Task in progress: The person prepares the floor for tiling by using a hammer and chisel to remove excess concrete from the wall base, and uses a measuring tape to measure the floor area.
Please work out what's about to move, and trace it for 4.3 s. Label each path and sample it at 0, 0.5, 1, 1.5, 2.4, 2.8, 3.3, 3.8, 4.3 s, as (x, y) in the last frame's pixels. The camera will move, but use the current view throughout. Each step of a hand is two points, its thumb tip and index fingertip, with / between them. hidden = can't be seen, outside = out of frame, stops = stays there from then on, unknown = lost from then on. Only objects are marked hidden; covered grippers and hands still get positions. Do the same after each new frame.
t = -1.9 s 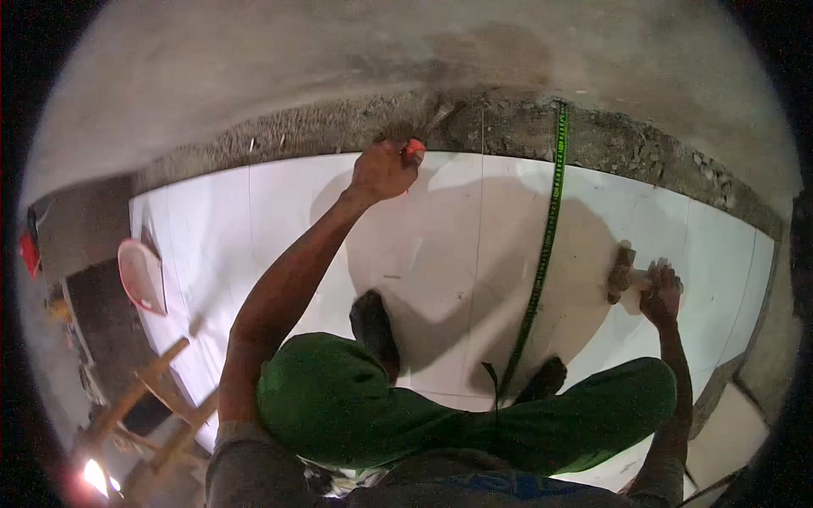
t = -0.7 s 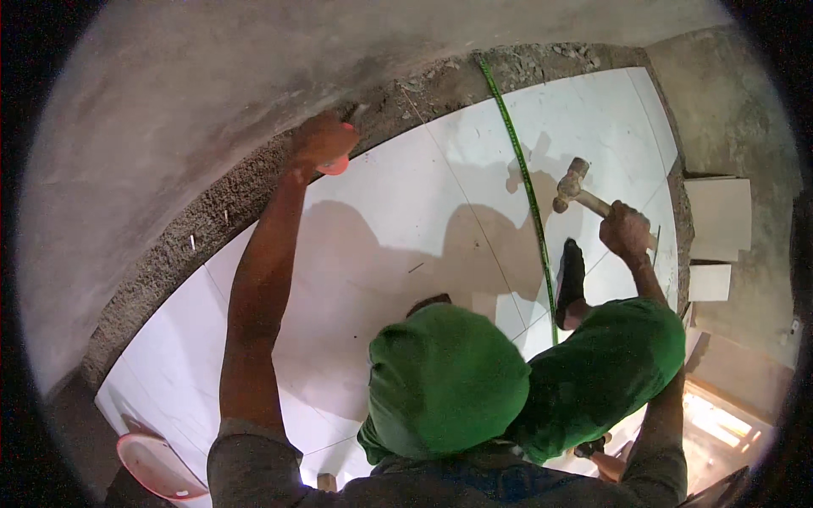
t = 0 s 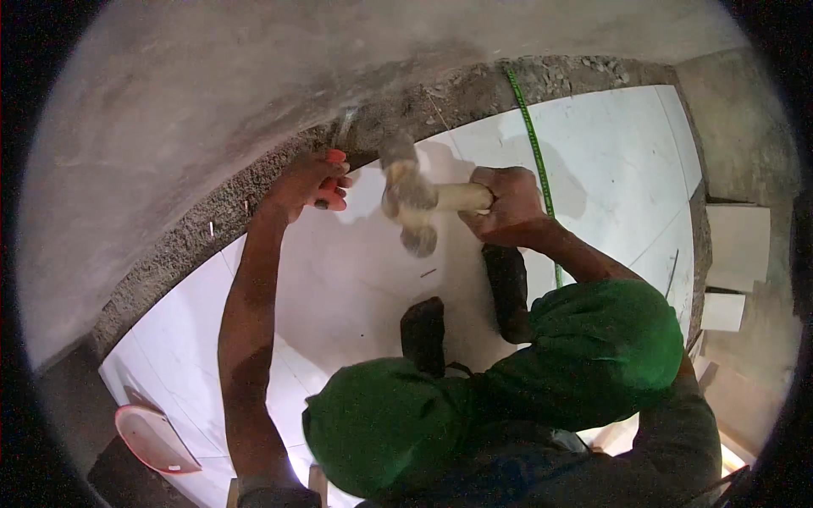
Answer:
wooden-handled ball-peen hammer: (445, 197) (463, 219) (495, 222) (478, 172) (493, 232) (495, 233) (523, 257) (485, 162) (461, 162)
chisel with orange grip and hand guard: (335, 163) (397, 158) (411, 139) (419, 136) (416, 134) (412, 130) (404, 124) (414, 120) (403, 119)
left hand: (341, 159)/(346, 167) (401, 138)/(405, 153) (406, 124)/(412, 129) (409, 121)/(416, 127) (410, 120)/(417, 125) (406, 119)/(412, 121) (395, 113)/(404, 116) (406, 111)/(414, 113) (402, 107)/(405, 107)
right hand: (464, 212)/(474, 198) (497, 205)/(481, 182) (521, 201)/(512, 186) (510, 181)/(496, 162) (517, 203)/(504, 180) (522, 202)/(506, 180) (521, 212)/(497, 181) (516, 179)/(495, 151) (504, 167)/(496, 149)

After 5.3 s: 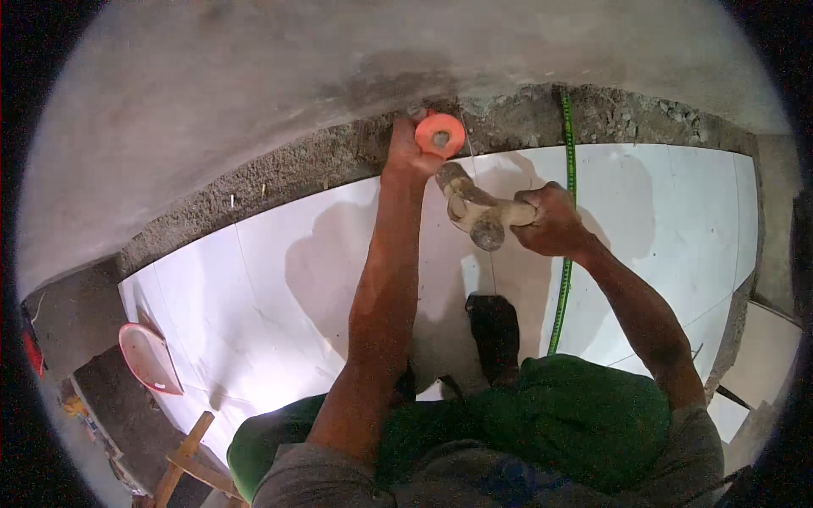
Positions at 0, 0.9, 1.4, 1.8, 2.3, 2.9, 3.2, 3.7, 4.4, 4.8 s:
wooden-handled ball-peen hammer: (503, 212) (517, 238) (508, 252) (518, 282) (502, 210) (498, 265) (483, 226) (486, 256) (473, 233) (482, 246)
chisel with orange grip and hand guard: (436, 127) (435, 105) (447, 154) (453, 153) (451, 150) (446, 142) (442, 131) (427, 160) (433, 138) (433, 137)
left hand: (408, 106)/(423, 109) (448, 108)/(456, 108) (437, 138)/(450, 143) (437, 135)/(452, 139) (435, 130)/(446, 135) (434, 124)/(442, 124) (425, 116)/(435, 112) (420, 141)/(430, 145) (425, 122)/(430, 124) (421, 121)/(428, 120)
right hand: (515, 220)/(520, 212) (522, 250)/(531, 241) (530, 256)/(537, 243) (536, 257)/(528, 236) (535, 226)/(534, 202) (521, 239)/(514, 207) (521, 232)/(516, 205) (527, 253)/(524, 233) (507, 244)/(504, 208) (510, 222)/(504, 193)

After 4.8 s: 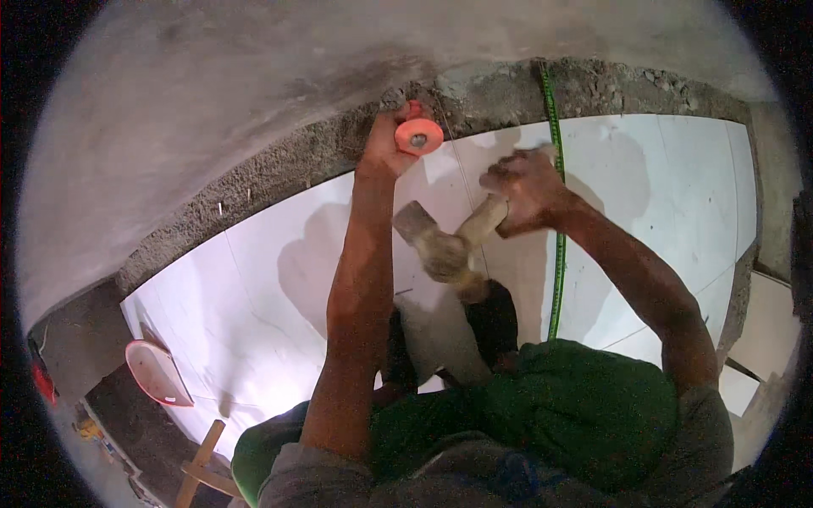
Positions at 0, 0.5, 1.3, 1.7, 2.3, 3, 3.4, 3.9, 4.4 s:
wooden-handled ball-peen hammer: (475, 229) (481, 202) (502, 219) (566, 201) (581, 202) (603, 198) (615, 206) (613, 209) hidden
chisel with orange grip and hand guard: (415, 122) (411, 115) (407, 166) (402, 209) (459, 212) stops
left hand: (405, 107)/(411, 106) (403, 100)/(416, 97) (402, 148)/(410, 156) (399, 205)/(394, 208) (437, 102)/(429, 103) (432, 108)/(426, 111) (428, 99)/(424, 91) (414, 111)/(409, 98) (406, 117)/(410, 100)
right hand: (501, 203)/(494, 173) (519, 214)/(521, 197) (533, 229)/(536, 216) (577, 219)/(584, 211) (581, 221)/(588, 216) (602, 218)/(607, 222) (615, 223)/(622, 228) (617, 224)/(628, 225) (570, 169)/(579, 156)

